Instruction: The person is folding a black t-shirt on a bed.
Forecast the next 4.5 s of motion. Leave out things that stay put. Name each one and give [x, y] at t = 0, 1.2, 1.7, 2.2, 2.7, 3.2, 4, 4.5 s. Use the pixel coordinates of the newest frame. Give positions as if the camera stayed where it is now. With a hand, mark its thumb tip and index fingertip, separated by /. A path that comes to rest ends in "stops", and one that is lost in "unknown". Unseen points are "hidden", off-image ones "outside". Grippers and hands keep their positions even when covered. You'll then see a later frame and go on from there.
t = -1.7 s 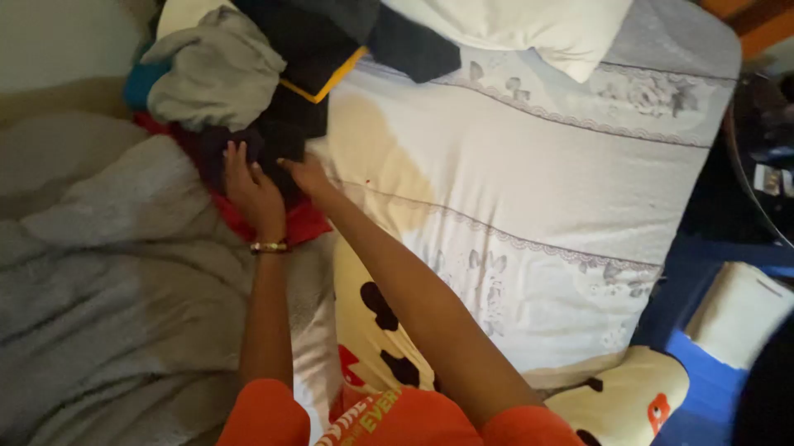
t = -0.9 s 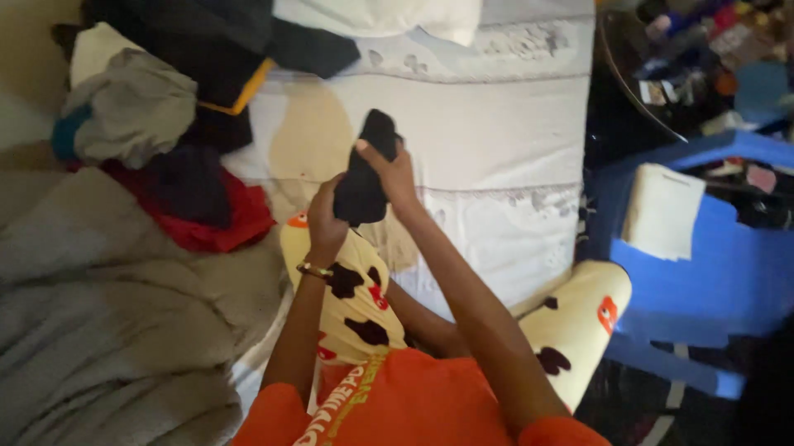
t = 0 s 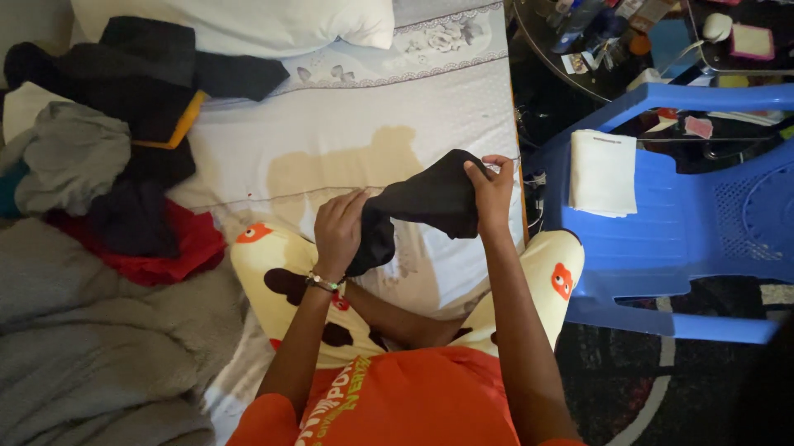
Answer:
black t-shirt with chest logo: [419, 202] [398, 215] [397, 219] [394, 225] [383, 235] [406, 214] [386, 202] [400, 271]
left hand: [357, 210]/[365, 192] [386, 215]/[390, 209] [386, 242]/[380, 226] [365, 260]/[364, 229] [335, 196]/[327, 189] [331, 158]/[311, 149] [412, 240]/[398, 222] [445, 307]/[442, 281]
right hand: [467, 164]/[485, 159] [382, 250]/[385, 229] [382, 281]/[383, 250] [404, 246]/[406, 244] [451, 219]/[444, 221] [518, 228]/[510, 220] [384, 315]/[389, 301] [361, 404]/[363, 381]

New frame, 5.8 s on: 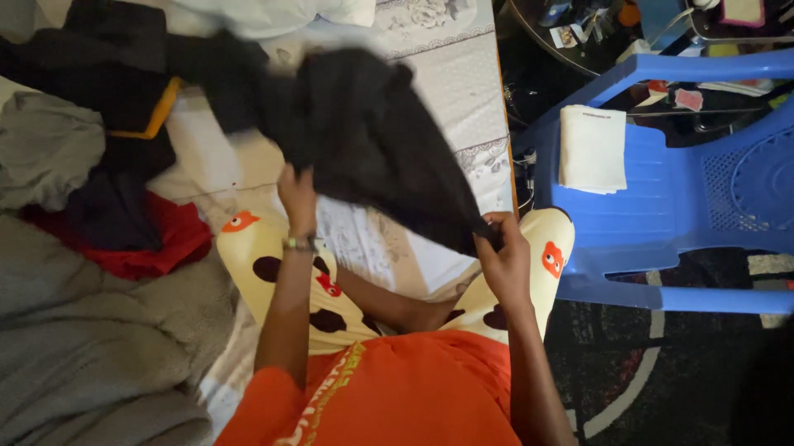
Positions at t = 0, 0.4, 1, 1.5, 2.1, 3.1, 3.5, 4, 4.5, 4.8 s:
black t-shirt with chest logo: [360, 139] [367, 199] [385, 228] [383, 229] [386, 243] [395, 254] [408, 249] [400, 246] [392, 252] [404, 249]
left hand: [309, 167]/[303, 156] [294, 217]/[279, 196] [278, 289]/[290, 268] [296, 282]/[288, 282] [233, 274]/[236, 275] [252, 290]/[249, 276] [258, 315]/[266, 302] [293, 309]/[285, 296] [232, 319]/[232, 292] [223, 314]/[223, 311]
right hand: [478, 232]/[484, 222] [514, 247]/[518, 230] [540, 252]/[541, 238] [512, 266]/[514, 252] [546, 265]/[545, 259] [548, 281]/[567, 261] [593, 271]/[581, 268] [571, 264]/[560, 259] [549, 294]/[551, 268] [588, 283]/[601, 272]

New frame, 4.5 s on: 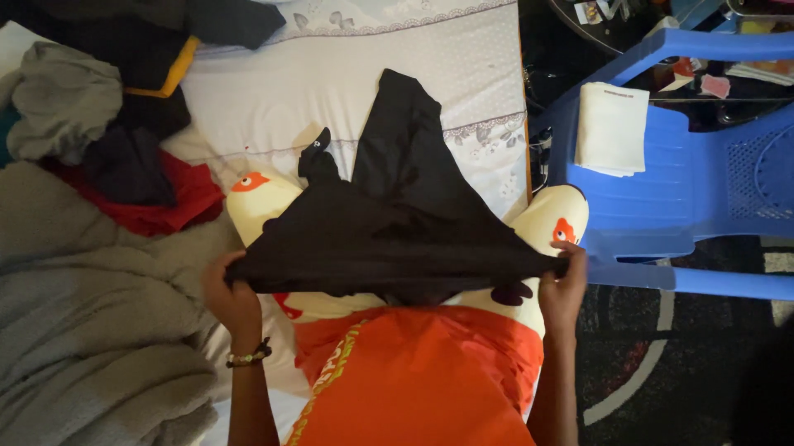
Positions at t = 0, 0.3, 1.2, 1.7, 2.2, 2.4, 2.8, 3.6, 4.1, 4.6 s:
black t-shirt with chest logo: [397, 221] [409, 217] [414, 244] [439, 61] outside [424, 66] [408, 119] [421, 108] [432, 104] [447, 151]
left hand: [237, 278]/[238, 251] [228, 273]/[228, 269] [127, 271]/[141, 277] unknown
right hand: [552, 271]/[555, 244] [592, 260]/[607, 249] [742, 289]/[753, 280] outside outside [690, 165]/[677, 139] [508, 250]/[488, 238] [402, 208]/[390, 182] [400, 165]/[383, 138] [543, 183]/[530, 168]

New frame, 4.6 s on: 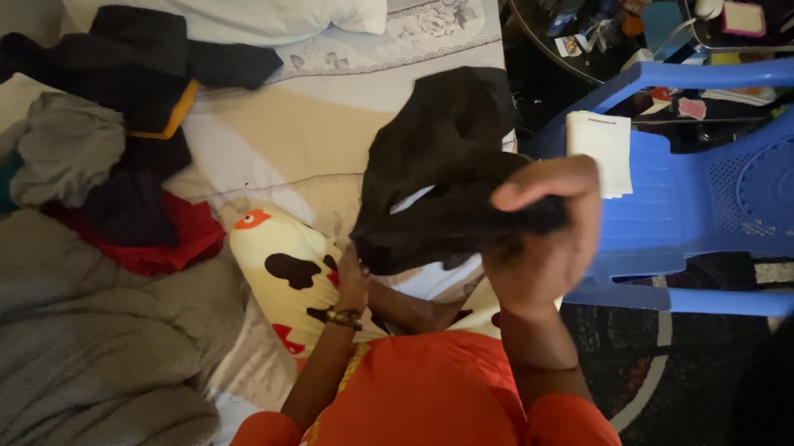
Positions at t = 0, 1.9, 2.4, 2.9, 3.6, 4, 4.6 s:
black t-shirt with chest logo: [440, 173] [423, 221] [503, 102] [559, 19] [417, 158] [420, 170] [408, 178]
left hand: [352, 246]/[362, 243] [68, 171]/[108, 153] unknown
right hand: [531, 208]/[518, 195] [784, 226]/[774, 223] unknown

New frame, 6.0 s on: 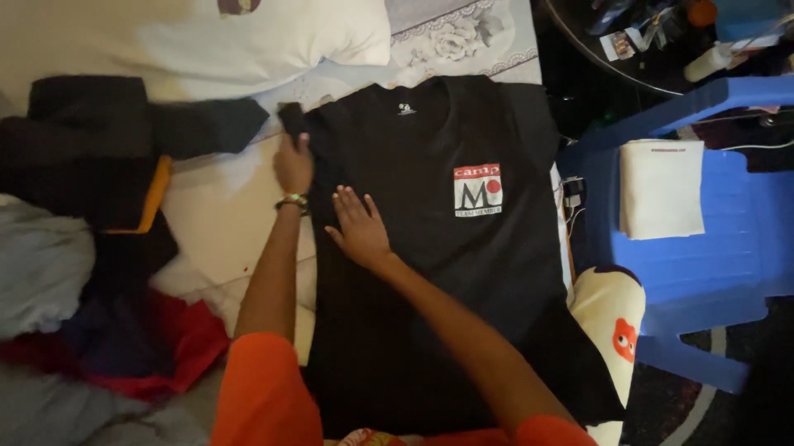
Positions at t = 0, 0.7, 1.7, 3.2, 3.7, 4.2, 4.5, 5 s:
black t-shirt with chest logo: [434, 254] [421, 244] [425, 238] [433, 246] stops
left hand: [310, 137]/[297, 143] [284, 163]/[265, 163] [377, 200]/[358, 173] [417, 232]/[393, 206] [416, 204]/[389, 178] [416, 160]/[389, 133] [401, 129]/[382, 106] [370, 100]/[362, 90]
right hand: [328, 227]/[336, 194] [308, 282]/[318, 268] [366, 322]/[360, 299] [431, 254]/[453, 226] [438, 201]/[458, 169] [448, 154]/[471, 124] [463, 124]/[473, 102] [477, 92]/[479, 79]

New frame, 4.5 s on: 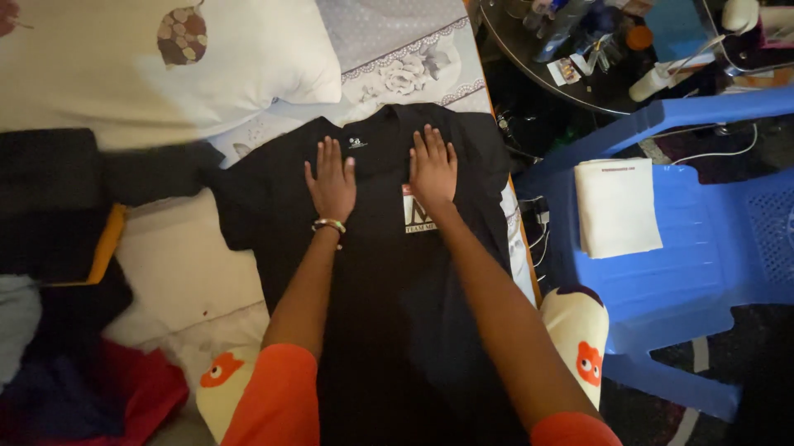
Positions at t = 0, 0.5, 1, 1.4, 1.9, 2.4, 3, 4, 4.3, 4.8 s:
left hand: [352, 162]/[332, 141] [319, 135]/[310, 127] [318, 146]/[291, 130] [293, 210]/[266, 189] [302, 245]/[274, 226] [289, 258]/[269, 268] [282, 257]/[268, 263] [283, 267]/[268, 260] [321, 259]/[300, 240] [323, 257]/[295, 237]
right hand: [412, 153]/[419, 131] [422, 121]/[423, 108] [408, 145]/[428, 118] [427, 197]/[451, 170] [455, 246]/[475, 222] [504, 265]/[522, 258] [509, 263]/[523, 266] [500, 277]/[510, 265] [443, 281]/[458, 257] [443, 283]/[463, 257]

